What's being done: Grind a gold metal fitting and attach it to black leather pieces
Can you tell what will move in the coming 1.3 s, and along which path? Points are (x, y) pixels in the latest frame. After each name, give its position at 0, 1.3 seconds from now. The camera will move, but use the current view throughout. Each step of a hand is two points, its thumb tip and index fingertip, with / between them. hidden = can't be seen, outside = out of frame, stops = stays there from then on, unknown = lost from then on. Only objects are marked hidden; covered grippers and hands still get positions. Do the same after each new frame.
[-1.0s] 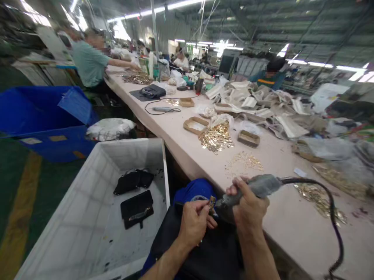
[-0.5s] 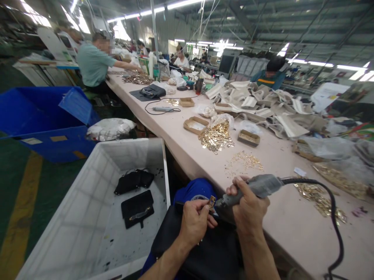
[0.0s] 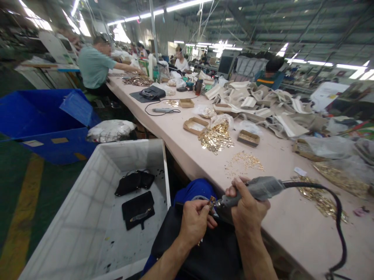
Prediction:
grey corded rotary tool: (255, 191) (368, 223)
black leather bag: (202, 249) (203, 266)
gold metal fitting: (212, 204) (224, 221)
left hand: (211, 205)/(216, 210) (225, 224)/(227, 223)
right hand: (235, 179)/(242, 180) (316, 201)/(317, 194)

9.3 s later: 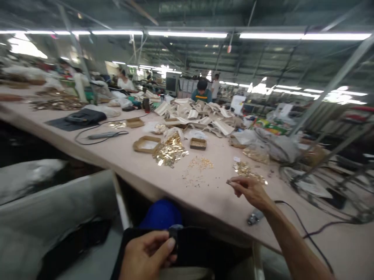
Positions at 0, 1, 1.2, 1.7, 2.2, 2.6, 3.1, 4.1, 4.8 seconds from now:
black leather bag with flap: (172, 255) outside outside outside outside outside outside outside outside
gold metal clasp frame: hidden (175, 258) (175, 256) (170, 263) (166, 270) (167, 271) (168, 244) (172, 240) (171, 245)
left hand: (177, 236)/(173, 238) (177, 260)/(179, 248) (175, 257)/(178, 248) (173, 259)/(173, 261) (168, 253)/(166, 259) (168, 254)/(163, 271) (166, 246)/(171, 256) (168, 237)/(168, 258) (169, 240)/(172, 258)
right hand: (231, 183)/(229, 183) (178, 243)/(170, 249) (178, 242)/(170, 246) (167, 246)/(171, 248) (177, 266)/(164, 259) (180, 267)/(163, 265) (170, 253)/(177, 263) (173, 239)/(183, 254) (171, 238)/(175, 249)

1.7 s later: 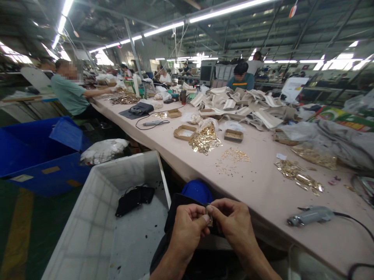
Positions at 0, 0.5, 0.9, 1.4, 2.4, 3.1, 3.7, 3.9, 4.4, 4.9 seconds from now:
black leather bag with flap: (196, 245) (198, 245) (200, 242) (204, 237) (208, 234) (207, 235) (202, 232) (201, 232) (200, 233) (202, 235)
gold metal clasp frame: (209, 218) (206, 221) (208, 220) (209, 204) (211, 203) (209, 207) (207, 204) (205, 203) (203, 204) (206, 204)
left hand: (212, 215)/(211, 218) (207, 211)/(205, 215) (209, 210)/(204, 220) (208, 203)/(211, 211) (208, 199)/(208, 213) (208, 202)/(210, 215) (205, 199)/(207, 210) (204, 197)/(204, 209) (201, 194)/(199, 209) (206, 196)/(204, 209)
right hand: (207, 206)/(209, 210) (215, 220)/(206, 212) (217, 222)/(205, 215) (209, 210)/(215, 219) (212, 202)/(220, 216) (210, 201)/(212, 211) (209, 196)/(209, 208) (206, 198)/(206, 207) (204, 199)/(205, 209) (208, 198)/(208, 209)

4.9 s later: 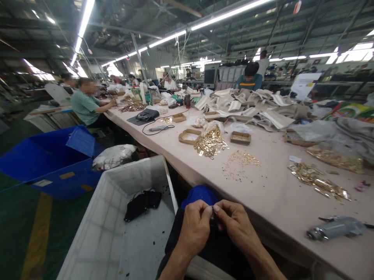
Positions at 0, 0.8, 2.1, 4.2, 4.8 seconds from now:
gold metal clasp frame: (213, 213) (216, 212) (221, 215) hidden hidden
gold metal backing plate: hidden hidden hidden (211, 149) (212, 171)
left hand: (212, 205)/(210, 219) (216, 211)/(217, 219) (222, 221)/(222, 217) unknown
right hand: (214, 206)/(215, 219) (218, 205)/(218, 218) (221, 206)/(223, 219) (212, 150)/(212, 152) unknown

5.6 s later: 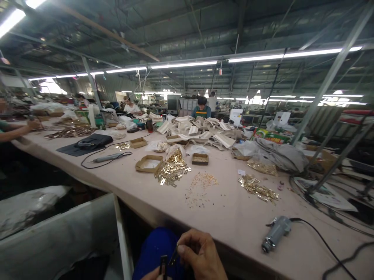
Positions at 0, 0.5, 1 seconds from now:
gold metal backing plate: (174, 256) (166, 269) (163, 274)
right hand: (176, 249)/(176, 251) (169, 259)/(169, 264) (166, 262)/(164, 265)

